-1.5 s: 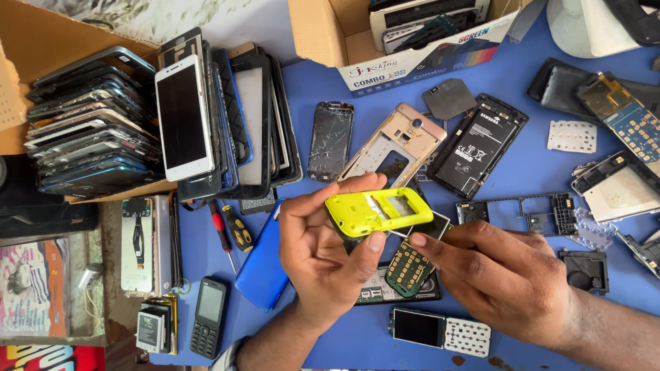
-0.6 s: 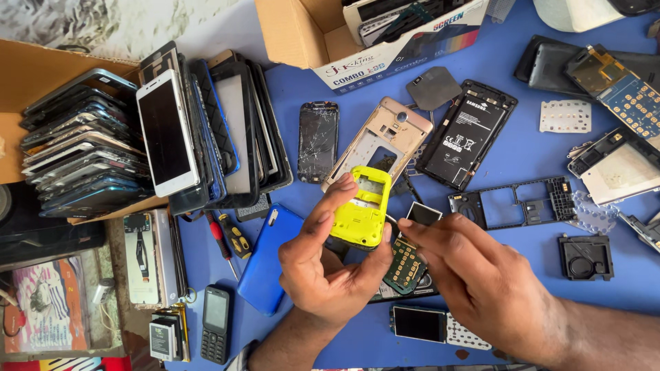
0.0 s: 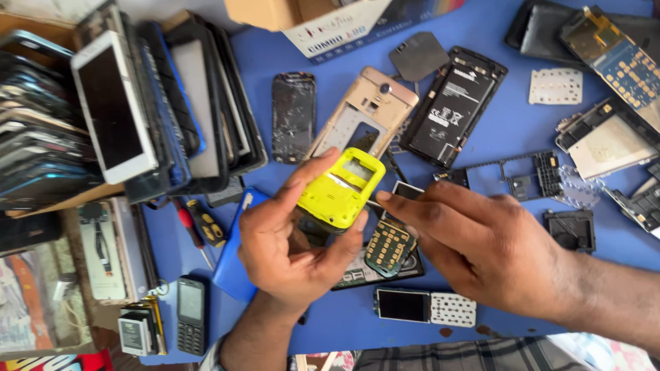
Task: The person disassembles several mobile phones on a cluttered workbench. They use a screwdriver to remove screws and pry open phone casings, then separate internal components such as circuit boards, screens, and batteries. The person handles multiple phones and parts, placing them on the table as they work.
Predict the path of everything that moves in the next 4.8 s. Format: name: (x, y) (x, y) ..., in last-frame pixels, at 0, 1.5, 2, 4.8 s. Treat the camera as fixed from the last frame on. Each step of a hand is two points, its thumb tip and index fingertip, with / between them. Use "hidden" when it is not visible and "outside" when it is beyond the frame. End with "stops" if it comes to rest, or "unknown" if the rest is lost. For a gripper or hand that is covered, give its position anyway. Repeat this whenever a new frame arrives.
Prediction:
yellow and black phone casing: (341, 189) (341, 187) (304, 181) hidden
small green-handled screwdriver: (379, 206) (387, 217) (433, 218) hidden
left hand: (361, 223)/(294, 178) (354, 208)/(294, 174) (315, 201)/(261, 161) (343, 209)/(340, 210)
right hand: (431, 238)/(388, 195) (402, 236)/(382, 201) (432, 226)/(426, 208) (359, 186)/(347, 167)

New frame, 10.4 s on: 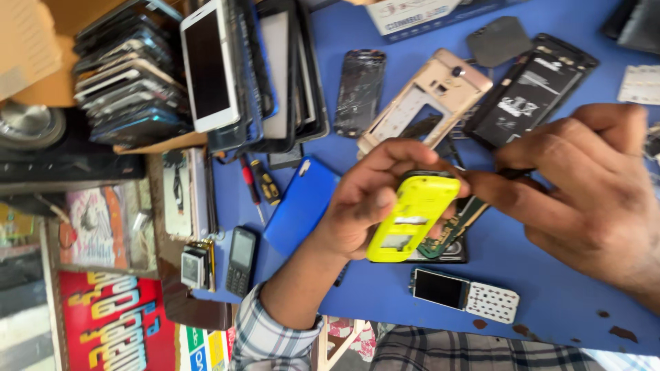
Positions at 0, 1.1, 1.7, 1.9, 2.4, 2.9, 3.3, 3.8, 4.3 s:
yellow and black phone casing: (412, 216) (413, 193) (404, 163) (404, 159) (406, 154) (408, 155) (405, 154) (414, 156) (424, 171)
small green-handled screwdriver: (509, 173) (529, 167) (470, 198) (458, 203) hidden hidden hidden hidden (460, 218)
left hand: (383, 192)/(421, 165) (386, 190)/(401, 138) (397, 176)/(366, 130) (399, 174)/(368, 129) (406, 175)/(366, 135) (410, 177)/(368, 135) (411, 177)/(369, 135) (428, 181)/(384, 142) (447, 218)/(400, 184)
right hand: (497, 189)/(476, 184) (516, 178)/(491, 143) (474, 220)/(452, 165) (462, 226)/(447, 170) (471, 217)/(438, 179) (476, 220)/(442, 180) (474, 216)/(444, 178) (471, 217)/(447, 175) (459, 239)/(453, 197)

